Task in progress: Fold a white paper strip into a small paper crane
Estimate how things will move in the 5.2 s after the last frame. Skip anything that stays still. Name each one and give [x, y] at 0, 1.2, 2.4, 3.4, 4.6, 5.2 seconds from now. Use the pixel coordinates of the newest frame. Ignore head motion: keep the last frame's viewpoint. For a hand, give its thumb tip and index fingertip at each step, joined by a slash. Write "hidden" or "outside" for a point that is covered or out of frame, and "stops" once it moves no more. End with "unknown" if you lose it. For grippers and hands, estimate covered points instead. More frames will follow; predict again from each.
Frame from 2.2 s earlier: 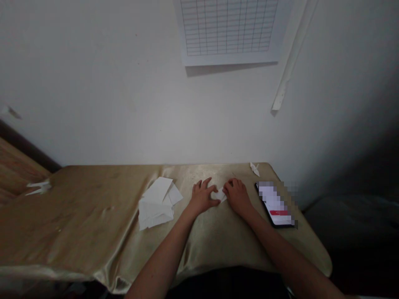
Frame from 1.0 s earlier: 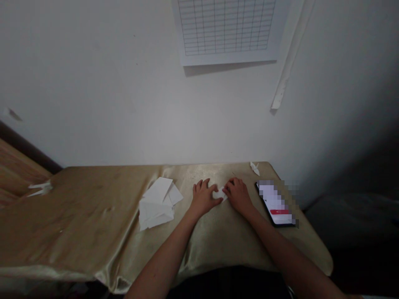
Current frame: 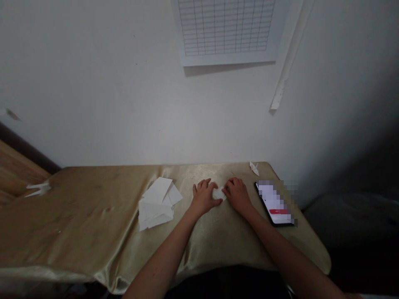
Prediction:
left hand: [220, 201]/[217, 189] [221, 201]/[222, 191] [222, 202]/[222, 191] [218, 197]/[221, 191] [218, 197]/[222, 191] [216, 194]/[218, 188]
right hand: [224, 189]/[225, 188] [223, 197]/[225, 190] [228, 187]/[226, 189] [223, 201]/[225, 189] [224, 199]/[225, 189] [226, 196]/[223, 192]

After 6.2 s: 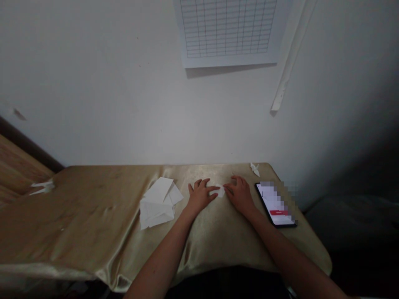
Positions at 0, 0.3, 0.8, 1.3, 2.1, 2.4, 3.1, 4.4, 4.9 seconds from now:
right hand: [226, 189]/[224, 186] [227, 190]/[227, 190] [226, 195]/[226, 190] [224, 201]/[227, 192] [221, 196]/[225, 188] [225, 195]/[225, 188] [224, 193]/[221, 192] stops

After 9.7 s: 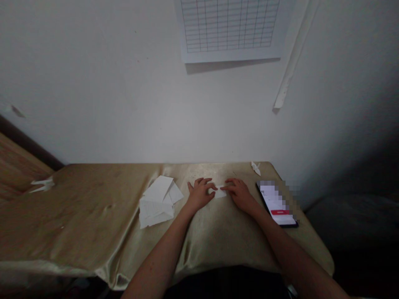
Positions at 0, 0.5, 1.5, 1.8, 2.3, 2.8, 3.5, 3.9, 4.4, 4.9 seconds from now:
right hand: [232, 192]/[221, 188] [229, 193]/[220, 190] [228, 192]/[220, 186] [228, 192]/[219, 187] [225, 192]/[220, 190] stops

